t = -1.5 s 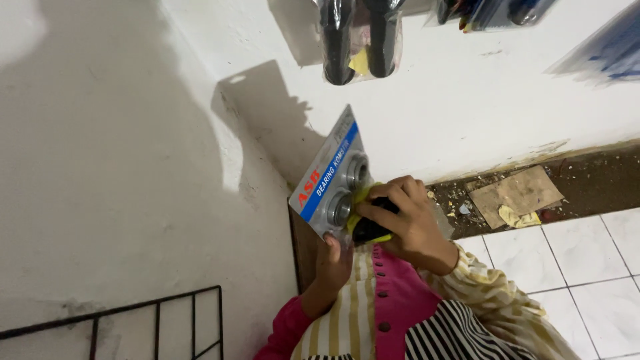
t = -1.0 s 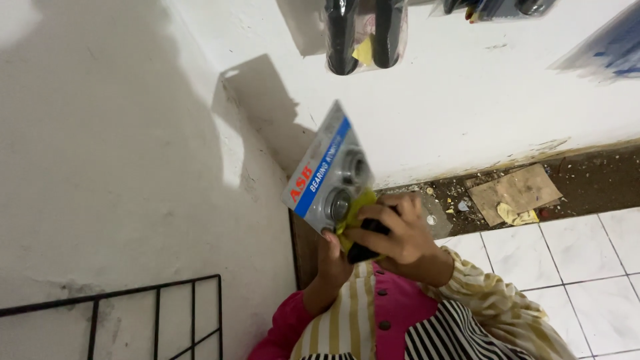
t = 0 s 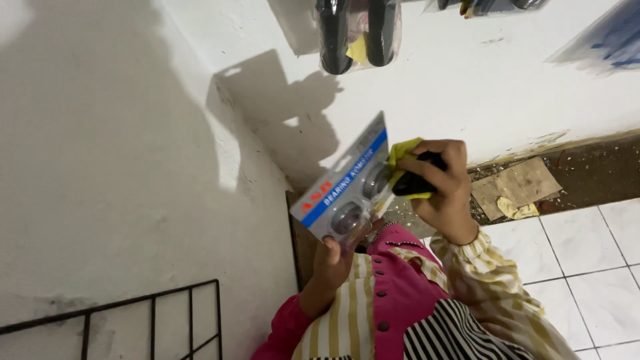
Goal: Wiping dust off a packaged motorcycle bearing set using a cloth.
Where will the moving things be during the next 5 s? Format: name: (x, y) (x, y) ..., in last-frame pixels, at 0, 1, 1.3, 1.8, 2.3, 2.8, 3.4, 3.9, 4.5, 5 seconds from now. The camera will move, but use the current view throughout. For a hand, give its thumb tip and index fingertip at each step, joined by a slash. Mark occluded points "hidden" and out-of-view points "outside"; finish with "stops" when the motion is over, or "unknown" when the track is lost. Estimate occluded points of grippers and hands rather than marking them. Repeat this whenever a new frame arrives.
ASB bearing blister pack: (347, 189) (338, 182) (342, 181) (360, 176) (340, 179) (333, 182) (361, 192) (380, 171) (365, 197) (379, 166)
yellow and black cloth: (412, 171) (381, 212) (380, 212) (378, 220) (380, 210) (378, 214) (397, 193) (364, 225) (393, 181) (372, 212)
left hand: (334, 230)/(351, 201) (341, 244)/(351, 233) (338, 242)/(346, 237) (347, 244)/(353, 218) (342, 235)/(340, 220) (346, 241)/(339, 214) (355, 246)/(370, 224) (356, 241)/(366, 222) (359, 240)/(365, 208) (357, 242)/(356, 216)
right hand: (406, 180)/(394, 165) (362, 227)/(367, 206) (365, 224)/(364, 204) (366, 238)/(359, 215) (367, 228)/(365, 208) (366, 224)/(367, 207) (387, 216)/(399, 191) (357, 245)/(367, 214) (374, 206)/(382, 180) (363, 225)/(372, 197)

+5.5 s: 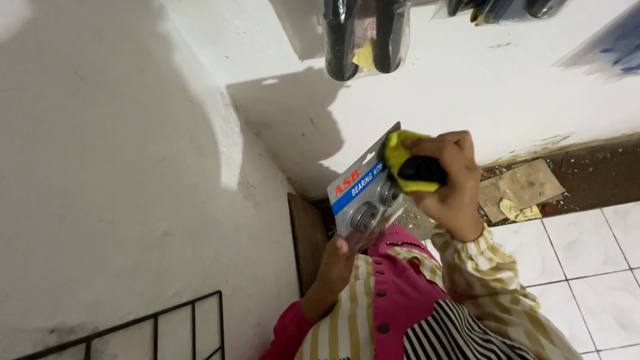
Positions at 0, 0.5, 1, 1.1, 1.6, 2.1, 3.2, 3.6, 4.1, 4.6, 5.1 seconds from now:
ASB bearing blister pack: (366, 190) (369, 192) (372, 192) (375, 178) (355, 194) (334, 188) (331, 186) (333, 176) (329, 176) (342, 168) (348, 168)
yellow and black cloth: (413, 163) (411, 164) (404, 190) (383, 220) (412, 170) (403, 189) (385, 204) (357, 246) (362, 229) (363, 238) (367, 236)
left hand: (341, 239)/(374, 221) (348, 245)/(366, 233) (353, 243)/(368, 214) (353, 242)/(367, 215) (348, 257)/(347, 249) (318, 240)/(328, 201) (342, 241)/(346, 213) (311, 237)/(350, 220) (355, 246)/(344, 232) (348, 237)/(350, 219) (341, 262)/(343, 199)
right hand: (392, 175)/(404, 155) (395, 175)/(402, 150) (390, 207)/(390, 184) (376, 231)/(377, 204) (409, 180)/(413, 144) (405, 208)/(390, 179) (379, 215)/(370, 197) (358, 249)/(345, 243) (360, 240)/(356, 227) (345, 249)/(352, 218) (357, 238)/(359, 209)

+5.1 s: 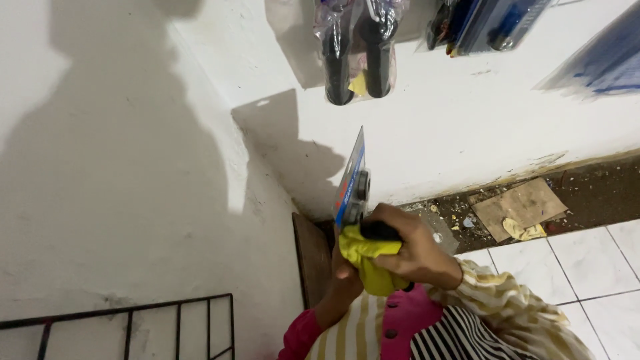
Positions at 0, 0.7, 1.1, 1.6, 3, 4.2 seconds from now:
ASB bearing blister pack: (353, 187) (363, 188) (364, 204) (365, 209) (374, 210) (389, 186)
yellow and black cloth: (373, 252) (380, 242) (407, 207) (408, 230) (431, 193) (389, 218)
left hand: (348, 278)/(349, 218) (350, 276)/(363, 225) (358, 258)/(363, 242) (363, 258)/(368, 247) (358, 266)/(360, 264) (366, 253)/(384, 245)
right hand: (363, 254)/(364, 226) (371, 239)/(368, 220) (404, 215)/(403, 187) (405, 241)/(397, 210) (415, 208)/(421, 182) (394, 247)/(381, 212)

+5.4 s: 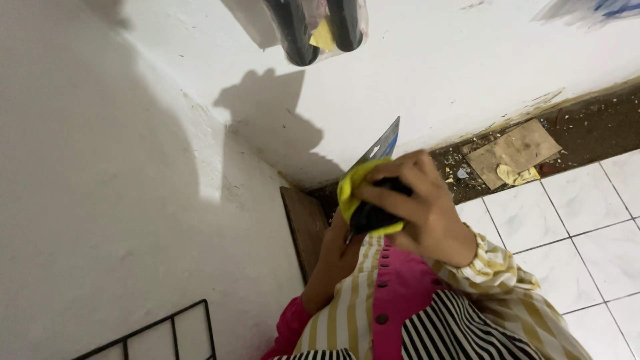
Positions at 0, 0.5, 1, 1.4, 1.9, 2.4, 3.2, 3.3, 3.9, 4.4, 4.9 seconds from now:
ASB bearing blister pack: (377, 153) (363, 192) (350, 182) (357, 181) (358, 182) (359, 181) (336, 178) (339, 173) (328, 172) stops
yellow and black cloth: (372, 198) (395, 163) (384, 184) (385, 192) (392, 184) (389, 198) (386, 197) (370, 221) (361, 221) (352, 231) (352, 233)
left hand: (364, 231)/(365, 211) (367, 236)/(370, 226) (352, 236)/(354, 221) (355, 236)/(360, 224) (355, 234)/(363, 223) (351, 232)/(355, 219) (339, 233)/(344, 210) (346, 234)/(340, 217) (328, 222)/(343, 207) (354, 232)/(345, 222) (353, 232)/(349, 228)
right hand: (370, 212)/(357, 190) (384, 180)/(381, 153) (373, 201)/(375, 175) (385, 213)/(372, 188) (389, 206)/(374, 182) (395, 217)/(373, 188) (388, 212)/(371, 190) (380, 225)/(358, 207) (374, 225)/(350, 212) (360, 231)/(342, 232) (352, 235)/(341, 230)

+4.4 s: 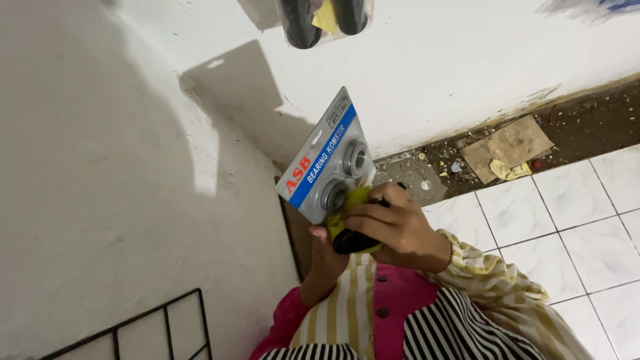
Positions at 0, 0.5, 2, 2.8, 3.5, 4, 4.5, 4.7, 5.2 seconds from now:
ASB bearing blister pack: (328, 163) (324, 165) (331, 168) (360, 174) (373, 175) (368, 158) (365, 168) (365, 160) (360, 175)
yellow and black cloth: (353, 223) (353, 225) (376, 195) (391, 184) (417, 157) (373, 200) (393, 178) (382, 188) (390, 169)
left hand: (351, 225)/(342, 215) (350, 224)/(346, 220) (342, 221)/(346, 201) (336, 222)/(345, 209) (334, 228)/(358, 215) (335, 222)/(352, 204) (344, 223)/(350, 192) (339, 223)/(347, 199) (343, 226)/(355, 201)
right hand: (361, 223)/(343, 224) (352, 227)/(341, 222) (374, 205)/(368, 191) (390, 199)/(381, 175) (407, 172)/(405, 148) (363, 214)/(361, 195) (376, 191)/(376, 172) (374, 199)/(370, 182) (371, 190)/(375, 162)

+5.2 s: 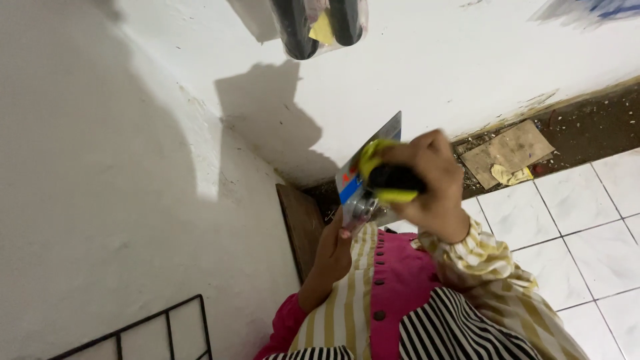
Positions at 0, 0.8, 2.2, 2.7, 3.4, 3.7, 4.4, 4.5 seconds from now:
ASB bearing blister pack: (360, 180) (365, 200) (330, 169) (330, 172) (358, 166) (345, 165) (330, 172) (326, 172)
yellow and black cloth: (389, 173) (382, 171) (366, 204) (390, 184) (376, 199) (341, 236) (373, 205) (378, 200)
left hand: (344, 230)/(355, 205) (349, 231)/(368, 208) (314, 228)/(340, 210) (317, 232)/(322, 196) (331, 233)/(342, 224) (317, 240)/(341, 226) (336, 231)/(321, 208) (328, 229)/(324, 205)
right hand: (371, 194)/(374, 166) (364, 197)/(370, 170) (359, 204)/(360, 194) (374, 188)/(380, 171) (361, 217)/(360, 195) (337, 247)/(332, 235) (368, 212)/(361, 197) (372, 208)/(368, 192)

